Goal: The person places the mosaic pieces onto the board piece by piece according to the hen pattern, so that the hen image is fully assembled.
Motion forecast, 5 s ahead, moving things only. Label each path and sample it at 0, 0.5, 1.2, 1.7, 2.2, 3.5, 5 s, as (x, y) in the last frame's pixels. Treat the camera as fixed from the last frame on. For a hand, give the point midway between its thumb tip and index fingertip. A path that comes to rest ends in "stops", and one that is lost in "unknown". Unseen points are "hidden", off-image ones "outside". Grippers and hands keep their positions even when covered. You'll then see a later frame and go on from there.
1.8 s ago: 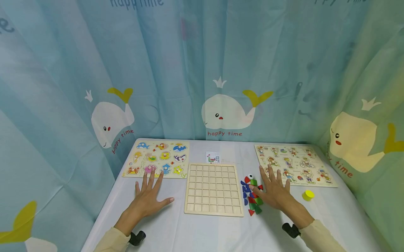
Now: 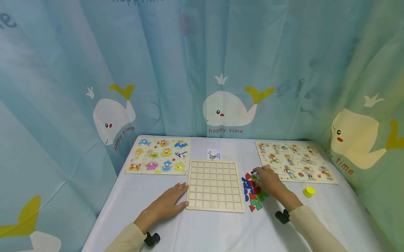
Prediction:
red quarter-circle mosaic piece: (248, 176) (248, 176) (245, 174) (243, 167) (232, 162) (201, 169) (201, 170)
right hand: (260, 177) (254, 175) (252, 175) (250, 168) (240, 163) (208, 170) (245, 169)

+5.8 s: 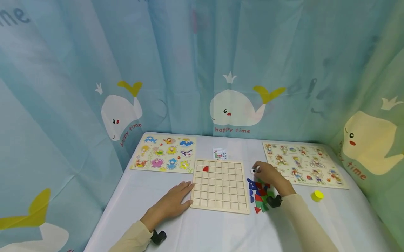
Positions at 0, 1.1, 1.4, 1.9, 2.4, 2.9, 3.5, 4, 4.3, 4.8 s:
white eye mosaic piece: (254, 170) (252, 172) (249, 170) (230, 169) (207, 173) stops
right hand: (262, 173) (259, 174) (257, 171) (239, 170) (215, 174) (212, 175) (215, 173) (214, 174) (220, 173) (260, 179)

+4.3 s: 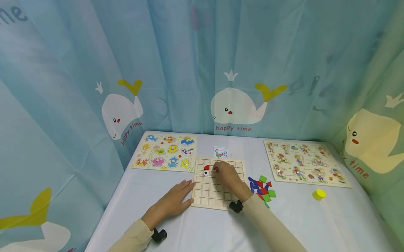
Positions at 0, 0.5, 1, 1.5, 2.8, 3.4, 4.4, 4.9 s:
red quarter-circle mosaic piece: (259, 184) (259, 183) (258, 182) (258, 179) stops
red triangle mosaic piece: (269, 184) hidden hidden hidden (269, 184) (271, 183) (243, 173) (205, 170)
right hand: (221, 172) (261, 178) (267, 183) (265, 180) (277, 179) (280, 185) (252, 175) (213, 172)

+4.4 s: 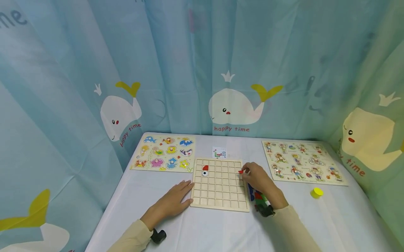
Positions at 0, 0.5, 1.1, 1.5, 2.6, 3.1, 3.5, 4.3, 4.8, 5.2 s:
red triangle mosaic piece: (241, 172) (204, 170) (199, 173) stops
light green square mosaic piece: (263, 175) (263, 175) (263, 175) (263, 175) (263, 175) (263, 175) (263, 175) (262, 175) (258, 172) (243, 168)
right hand: (250, 174) (212, 172) (207, 175) (206, 174) (207, 174) (231, 170) (257, 172) (270, 176) (267, 173) (251, 169)

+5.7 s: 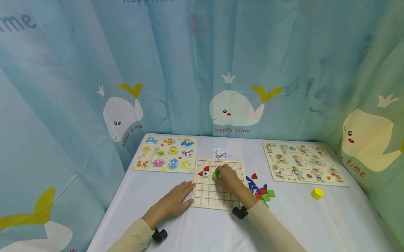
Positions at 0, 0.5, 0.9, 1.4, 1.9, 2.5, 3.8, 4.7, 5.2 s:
light green square mosaic piece: (215, 176) (206, 179) stops
light green square mosaic piece: (271, 193) (271, 193) (271, 193) (271, 193) (271, 193) (271, 193) (238, 180) (206, 185) (205, 187)
right hand: (223, 177) (213, 181) (213, 182) (214, 182) (250, 180) (279, 193) (247, 181) (213, 186) (213, 189)

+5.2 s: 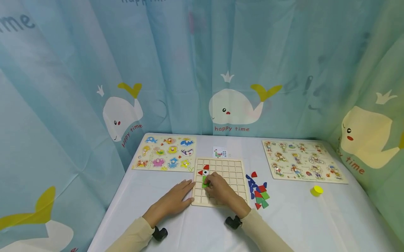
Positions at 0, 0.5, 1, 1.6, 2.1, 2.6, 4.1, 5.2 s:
dark green quarter-circle mosaic piece: (264, 204) (264, 204) (264, 204) (264, 204) (264, 203) (267, 202) (207, 192) (205, 191)
right hand: (213, 188) (213, 188) (228, 186) (270, 193) (272, 205) (275, 204) (214, 195) (215, 194)

